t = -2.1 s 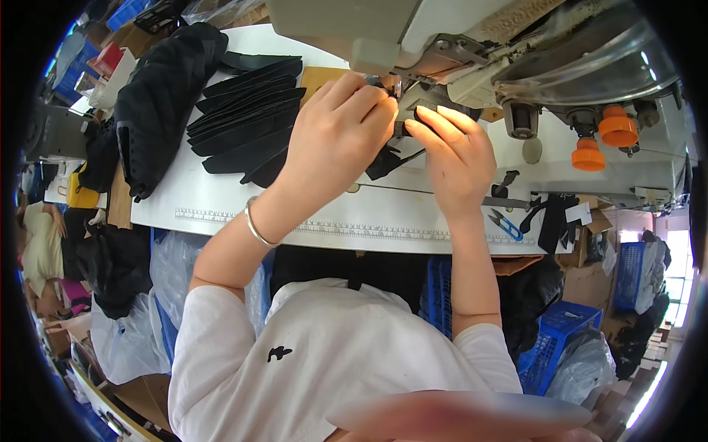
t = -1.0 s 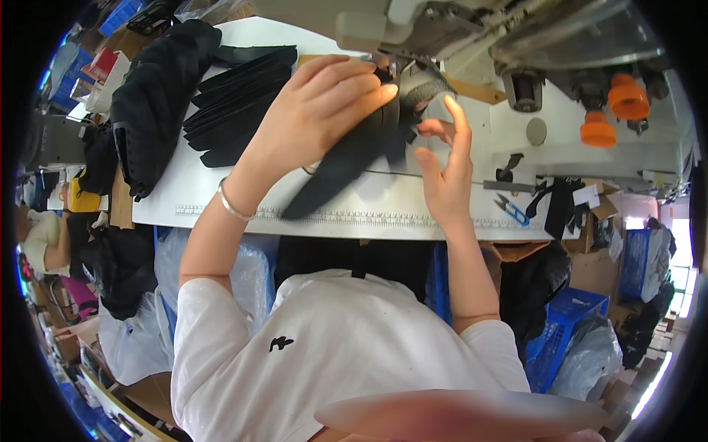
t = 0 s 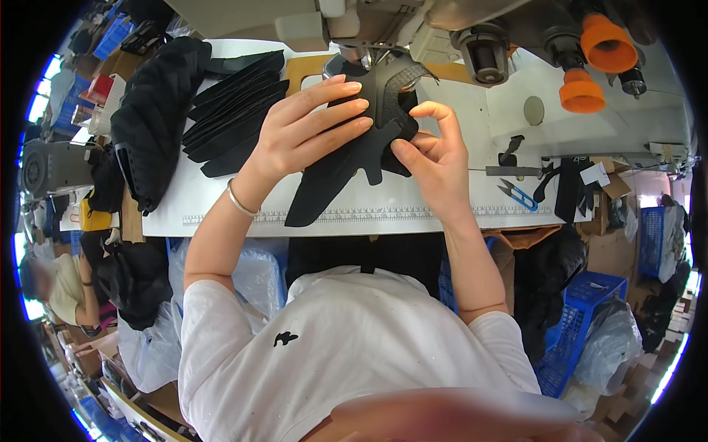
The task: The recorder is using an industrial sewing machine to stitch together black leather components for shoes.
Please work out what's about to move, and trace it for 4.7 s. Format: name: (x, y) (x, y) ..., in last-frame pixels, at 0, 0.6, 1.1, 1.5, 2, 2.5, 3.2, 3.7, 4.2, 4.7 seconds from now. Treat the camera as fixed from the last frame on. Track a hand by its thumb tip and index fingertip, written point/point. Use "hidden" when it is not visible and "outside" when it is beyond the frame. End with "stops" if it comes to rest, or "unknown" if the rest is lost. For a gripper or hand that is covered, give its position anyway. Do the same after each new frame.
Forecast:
black leather shoe upper: (371, 127) (381, 126) (386, 125) (386, 113) (381, 103) (384, 86) (375, 84) (369, 81) (368, 78) (369, 75)
left hand: (347, 125)/(364, 116) (355, 127)/(365, 114) (356, 122)/(363, 115) (358, 112)/(367, 103) (351, 104)/(366, 88) (363, 139)/(375, 101) (370, 119)/(374, 101) (375, 118)/(377, 100) (373, 114)/(385, 83) (371, 115)/(381, 86)
right hand: (391, 143)/(408, 113) (390, 151)/(400, 122) (398, 145)/(406, 120) (400, 133)/(410, 113) (399, 115)/(414, 98) (395, 113)/(412, 91) (394, 119)/(404, 93) (399, 113)/(405, 88) (403, 103)/(420, 80) (395, 108)/(414, 88)

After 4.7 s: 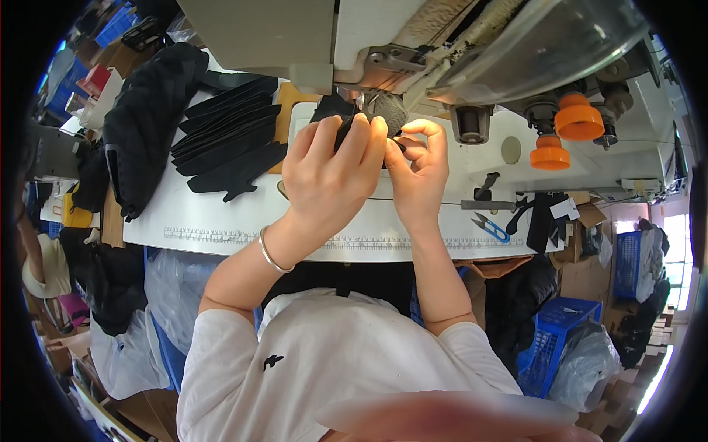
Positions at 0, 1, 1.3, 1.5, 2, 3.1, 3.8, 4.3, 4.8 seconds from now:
black leather shoe upper: (360, 110) (362, 121) (361, 122) (360, 119) (361, 118) (377, 128) (364, 142) (382, 132) (377, 120)
left hand: (358, 150)/(370, 124) (374, 136)/(372, 128) (375, 140)/(371, 124) (374, 138)/(369, 122) (366, 143)/(362, 129) (352, 133)/(349, 127) (332, 127)/(347, 115) (347, 136)/(347, 129) (345, 146)/(353, 125)
right hand: (381, 143)/(400, 126) (407, 101)/(413, 89) (412, 100)/(415, 89) (411, 107)/(414, 93) (420, 115)/(420, 100) (430, 124)/(405, 101) (423, 151)/(392, 122) (418, 151)/(392, 119) (412, 159)/(390, 124)

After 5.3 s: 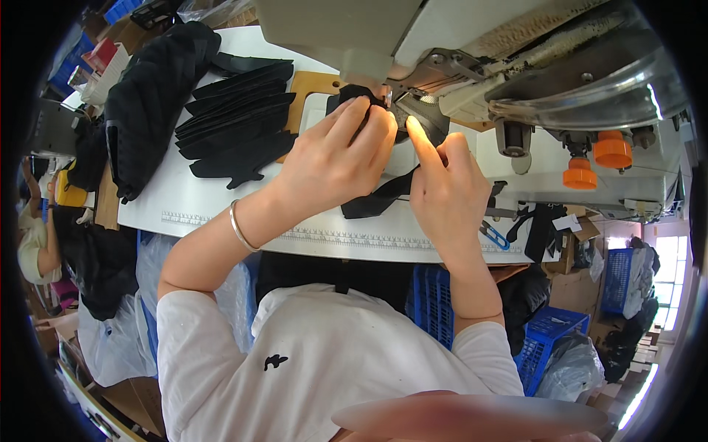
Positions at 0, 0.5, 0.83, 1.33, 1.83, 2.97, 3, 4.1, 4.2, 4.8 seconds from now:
black leather shoe upper: (398, 119) (393, 120) (383, 128) (379, 129) (370, 128) (377, 116) (377, 116) (383, 126) (382, 125) (373, 119)
left hand: (363, 136)/(381, 118) (354, 135)/(376, 114) (356, 123)/(369, 107) (350, 123)/(372, 107) (359, 124)/(368, 109) (358, 137)/(370, 121) (358, 136)/(368, 121) (364, 131)/(373, 120) (363, 131)/(372, 121) (249, 48)/(249, 32)
right hand: (424, 165)/(412, 130) (419, 172)/(407, 128) (414, 165)/(404, 120) (415, 161)/(403, 116) (416, 156)/(408, 115) (422, 118)/(430, 98) (421, 118)/(429, 98) (431, 103)/(433, 94) (432, 102)/(433, 92) (413, 121)/(423, 104)

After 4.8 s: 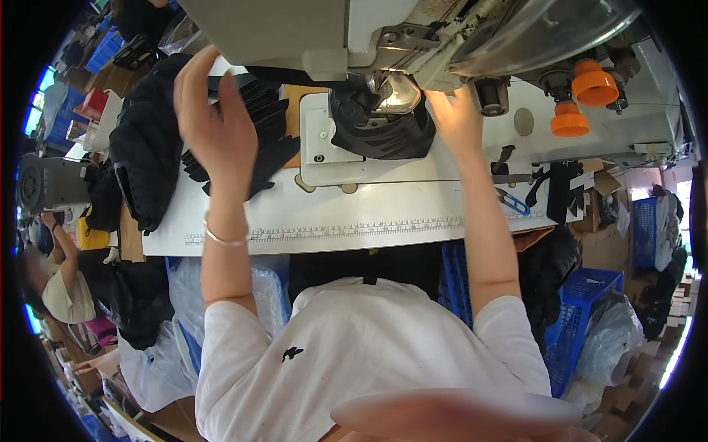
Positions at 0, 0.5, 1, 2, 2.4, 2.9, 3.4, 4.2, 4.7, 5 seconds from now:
black leather shoe upper: (363, 108) (373, 119) (379, 117) (382, 123) (383, 120) (385, 119) (385, 115) (381, 112) stops
left hand: (226, 71)/(221, 56) (345, 144)/(366, 120) (358, 138)/(368, 121) (362, 140)/(377, 121) (360, 141)/(378, 120) (367, 141)/(382, 124) (370, 141)/(382, 124) (353, 133)/(366, 115) (348, 126)/(372, 111) (347, 127)/(367, 111)
right hand: (405, 102)/(412, 83) (399, 127)/(394, 94) (405, 127)/(399, 93) (394, 125)/(390, 91) (393, 125)/(389, 91) (403, 128)/(394, 93) (406, 126)/(399, 93) (386, 132)/(395, 95) (386, 127)/(398, 94) (383, 126)/(398, 94)

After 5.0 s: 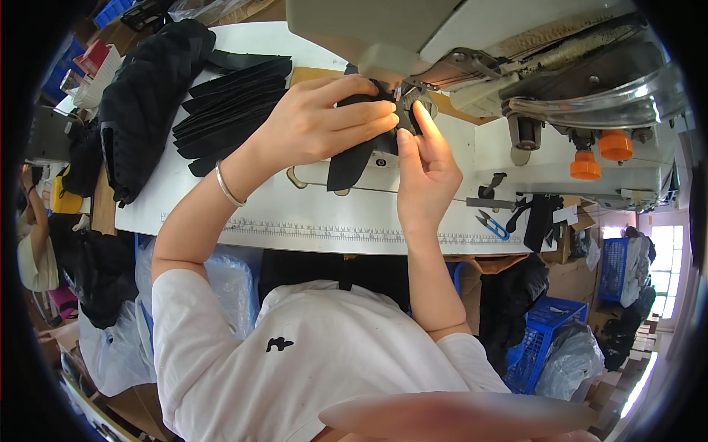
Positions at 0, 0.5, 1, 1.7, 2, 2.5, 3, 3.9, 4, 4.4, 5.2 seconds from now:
black leather shoe upper: (392, 124) (399, 118) (391, 107) (396, 108) (393, 110) (391, 110) (394, 110) (390, 123) (390, 123) (384, 129) (384, 131)
left hand: (359, 128)/(384, 117) (361, 150)/(392, 114) (373, 136)/(384, 117) (372, 136)/(384, 118) (386, 140)/(395, 116) (383, 142)/(390, 121) (372, 133)/(383, 114) (367, 122)/(376, 111) (368, 121)/(377, 110) (376, 111)/(375, 104) (375, 114)/(378, 105)
right hand: (394, 136)/(413, 107) (393, 140)/(417, 106) (384, 138)/(412, 104) (388, 140)/(410, 104) (428, 155)/(440, 126) (413, 133)/(412, 111) (412, 133)/(408, 115) (403, 127)/(405, 112) (403, 127)/(405, 112) (407, 122)/(409, 105) (409, 116)/(407, 100)

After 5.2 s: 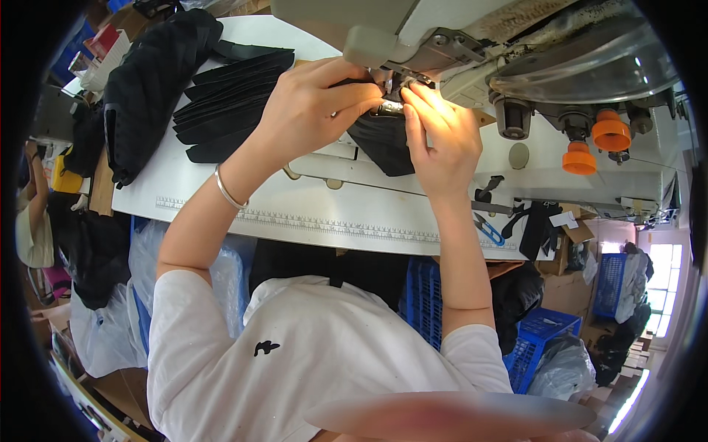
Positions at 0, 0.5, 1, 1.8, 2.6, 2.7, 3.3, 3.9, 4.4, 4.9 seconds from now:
black leather shoe upper: (378, 124) (356, 106) (376, 119) (376, 122) (375, 123) (374, 122) (377, 123) (376, 123) (389, 125) (386, 120)
left hand: (369, 106)/(373, 98) (324, 94)/(357, 65) (350, 117)/(369, 96) (334, 119)/(368, 94) (335, 116)/(368, 92) (336, 117)/(369, 91) (348, 114)/(366, 95) (337, 116)/(370, 93) (348, 116)/(375, 96) (354, 111)/(372, 93)
right hand: (405, 110)/(404, 94) (350, 128)/(367, 99) (395, 130)/(393, 111) (395, 124)/(393, 108) (394, 126)/(391, 107) (393, 126)/(390, 107) (396, 124)/(393, 106) (396, 125)/(392, 107) (404, 127)/(399, 107) (402, 123)/(398, 102)

